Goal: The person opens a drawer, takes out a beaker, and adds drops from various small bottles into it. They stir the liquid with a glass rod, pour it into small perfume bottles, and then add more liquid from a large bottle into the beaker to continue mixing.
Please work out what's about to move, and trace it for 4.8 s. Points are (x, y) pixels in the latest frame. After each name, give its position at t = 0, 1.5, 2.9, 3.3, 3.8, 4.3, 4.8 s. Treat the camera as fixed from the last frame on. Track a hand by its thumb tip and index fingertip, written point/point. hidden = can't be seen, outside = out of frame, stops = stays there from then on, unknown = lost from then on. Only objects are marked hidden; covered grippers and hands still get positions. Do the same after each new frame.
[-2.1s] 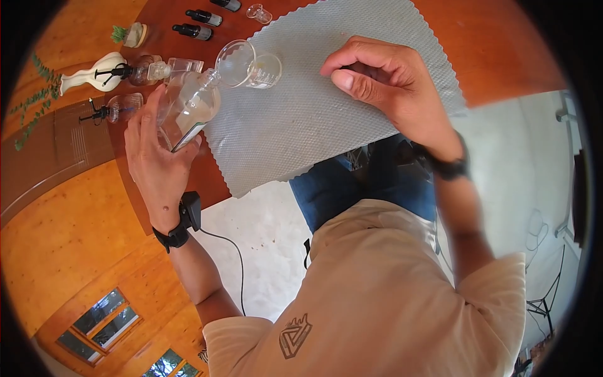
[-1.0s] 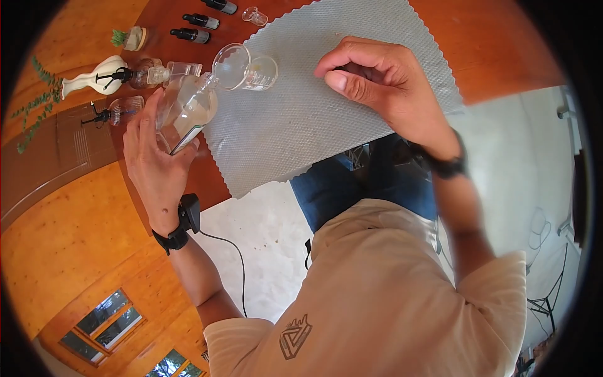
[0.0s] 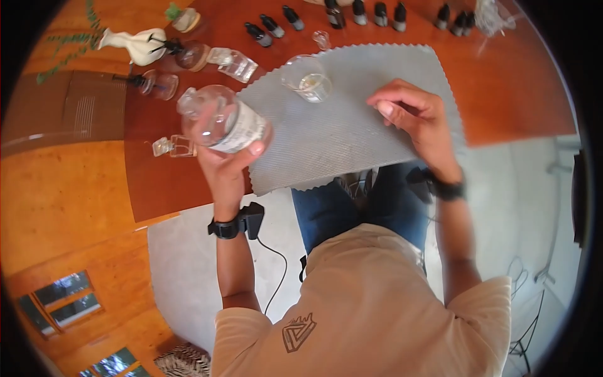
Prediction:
large clear bottle with white label: (229, 123) (228, 137) (231, 132) stops
black screw cap: hidden (173, 149) (180, 145) (184, 139) (184, 136) (182, 146) (180, 141)
left hand: (260, 143)/(213, 105) (249, 160)/(209, 119) (254, 158)/(212, 117) stops
right hand: (380, 106)/(373, 104) (183, 156)/(164, 149) (198, 142)/(171, 153) (198, 144)/(177, 140) (189, 148)/(181, 130) (198, 145)/(173, 151) (192, 148)/(173, 140)

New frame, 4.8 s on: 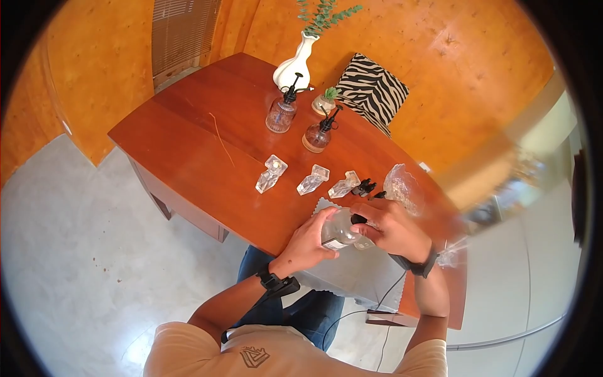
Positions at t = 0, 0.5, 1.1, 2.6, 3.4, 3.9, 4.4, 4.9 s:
black screw cap: (358, 219) (358, 222) (358, 219) (359, 220) (359, 221) (359, 221) (356, 219) (379, 209)
right hand: (357, 229)/(356, 213) (364, 231)/(353, 216) (359, 229)/(357, 213) (354, 230)/(358, 210) (355, 231)/(357, 211) (359, 230)/(358, 213) (356, 226)/(360, 217) (379, 214)/(383, 207)

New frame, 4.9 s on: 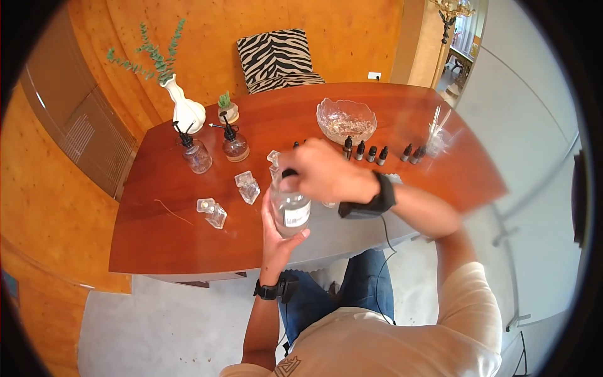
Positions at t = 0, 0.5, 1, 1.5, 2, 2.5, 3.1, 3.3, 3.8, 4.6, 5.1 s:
large clear bottle with white label: (291, 205) (276, 107) (280, 123) stops
black screw cap: (289, 174) (282, 140) (278, 118) (275, 103) stops
left hand: (308, 229)/(269, 191) (296, 224)/(288, 206) (294, 222)/(291, 209) (295, 221)/(291, 209) (323, 232)/(347, 253) (404, 246)/(415, 269) (391, 212)/(392, 235) (327, 221)/(328, 226) (304, 220)/(302, 226) (275, 231)/(275, 233) (280, 232)/(279, 236)
right hand: (290, 181)/(291, 171) (268, 86)/(275, 77) (271, 107)/(278, 99) (288, 86)/(290, 88) (392, 191)/(386, 199) (387, 198)/(383, 206) (385, 201)/(382, 207) (385, 201)/(382, 207) (385, 197)/(388, 213) (375, 207)/(370, 201) (465, 137)/(463, 136)

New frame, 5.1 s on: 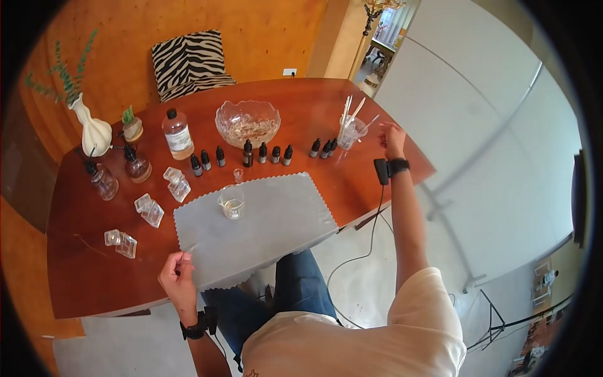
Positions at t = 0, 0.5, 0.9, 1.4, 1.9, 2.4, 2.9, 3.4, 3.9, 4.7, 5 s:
thin glass stirring rod: (366, 127) (366, 118) (246, 176) (238, 190) (237, 192) (240, 190) (242, 191) (236, 186) (237, 183) (239, 183) (243, 184)
left hand: (187, 254)/(187, 258) (190, 252)/(189, 253) (230, 216)/(206, 188) (241, 214)/(226, 189) (241, 214)/(227, 190) (240, 215)/(227, 190) (248, 217)/(229, 184) (238, 217)/(243, 185) stops
right hand: (381, 125)/(379, 123) (380, 100)/(375, 106) (256, 155)/(254, 164) (237, 175)/(242, 183) (236, 177)/(238, 187) (243, 173)/(244, 181) (242, 175)/(251, 180) (232, 166)/(238, 175) (234, 168)/(239, 178) (236, 167)/(241, 176) (237, 168)/(245, 179)

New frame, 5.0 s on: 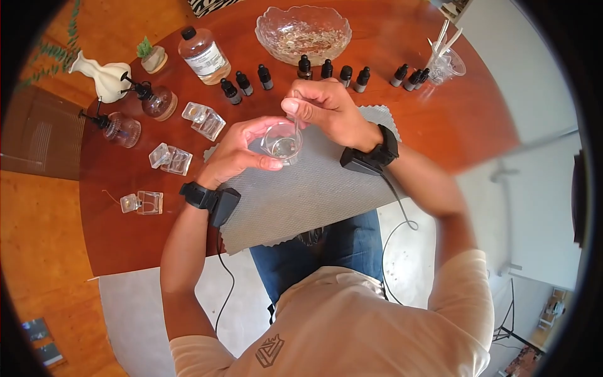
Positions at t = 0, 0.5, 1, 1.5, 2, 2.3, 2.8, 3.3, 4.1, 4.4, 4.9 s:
thin glass stirring rod: (296, 123) (297, 123) (282, 128) (283, 125) (282, 125) (283, 124) (283, 122) (289, 124) (277, 120) stops
right hand: (285, 103)/(298, 117) (285, 106)/(299, 117) (282, 111)/(287, 123) (281, 108)/(290, 124) (284, 104)/(295, 125) (283, 102)/(295, 122) (284, 101)/(292, 120) (284, 106)/(294, 122) (266, 93)/(279, 110) (273, 99)/(279, 107) (275, 99)/(283, 110)

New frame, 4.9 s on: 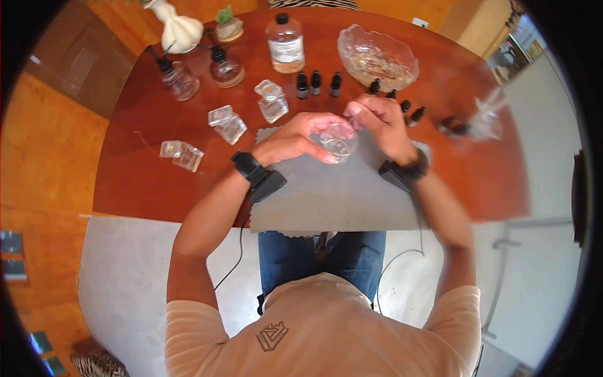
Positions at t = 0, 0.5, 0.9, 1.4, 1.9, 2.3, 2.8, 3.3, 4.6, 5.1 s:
left hand: (333, 163)/(350, 128) (322, 149)/(345, 120) (322, 137)/(340, 118) (320, 133)/(337, 115) (317, 141)/(339, 121) (323, 124)/(339, 114) (329, 122)/(338, 115) (324, 123)/(337, 116) (319, 115)/(331, 111) (323, 116)/(332, 112)
right hand: (351, 107)/(351, 118) (347, 114)/(347, 119) (345, 107)/(348, 117) (347, 103)/(346, 114) (338, 116)/(341, 115) (342, 124)/(344, 120) (342, 122)/(343, 117) (344, 115)/(343, 116) stops

